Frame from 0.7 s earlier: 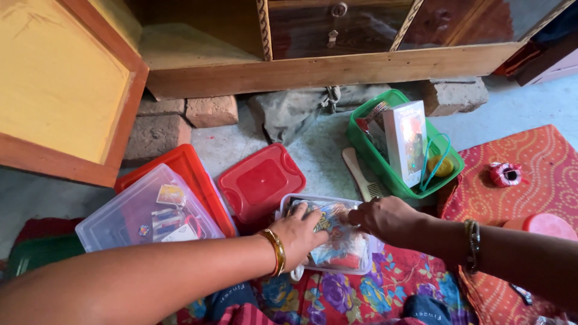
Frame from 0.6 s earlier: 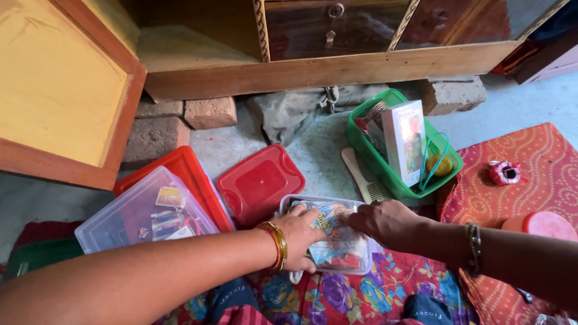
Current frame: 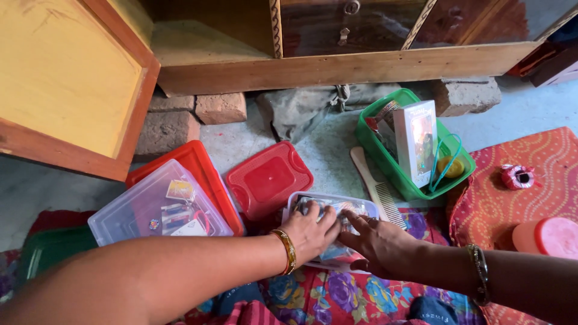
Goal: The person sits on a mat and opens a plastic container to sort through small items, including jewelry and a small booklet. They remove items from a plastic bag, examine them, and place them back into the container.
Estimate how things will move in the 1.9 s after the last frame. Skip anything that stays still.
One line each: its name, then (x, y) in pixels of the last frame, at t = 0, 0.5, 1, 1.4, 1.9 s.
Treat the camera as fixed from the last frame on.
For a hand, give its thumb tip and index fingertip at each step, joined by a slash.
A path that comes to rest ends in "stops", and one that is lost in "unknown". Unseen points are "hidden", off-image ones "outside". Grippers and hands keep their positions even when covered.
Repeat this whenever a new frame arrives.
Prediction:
bundle of printed plastic packets: (334, 226) (333, 222) (328, 225) (330, 224) (334, 214)
left hand: (316, 242)/(335, 218) (305, 245)/(315, 234) (295, 279)/(305, 257) (291, 283)/(303, 261) (282, 220)/(278, 209)
right hand: (354, 269)/(337, 232) (348, 262)/(335, 229) (350, 261)/(332, 227) (348, 254)/(330, 227) (327, 243)/(295, 242)

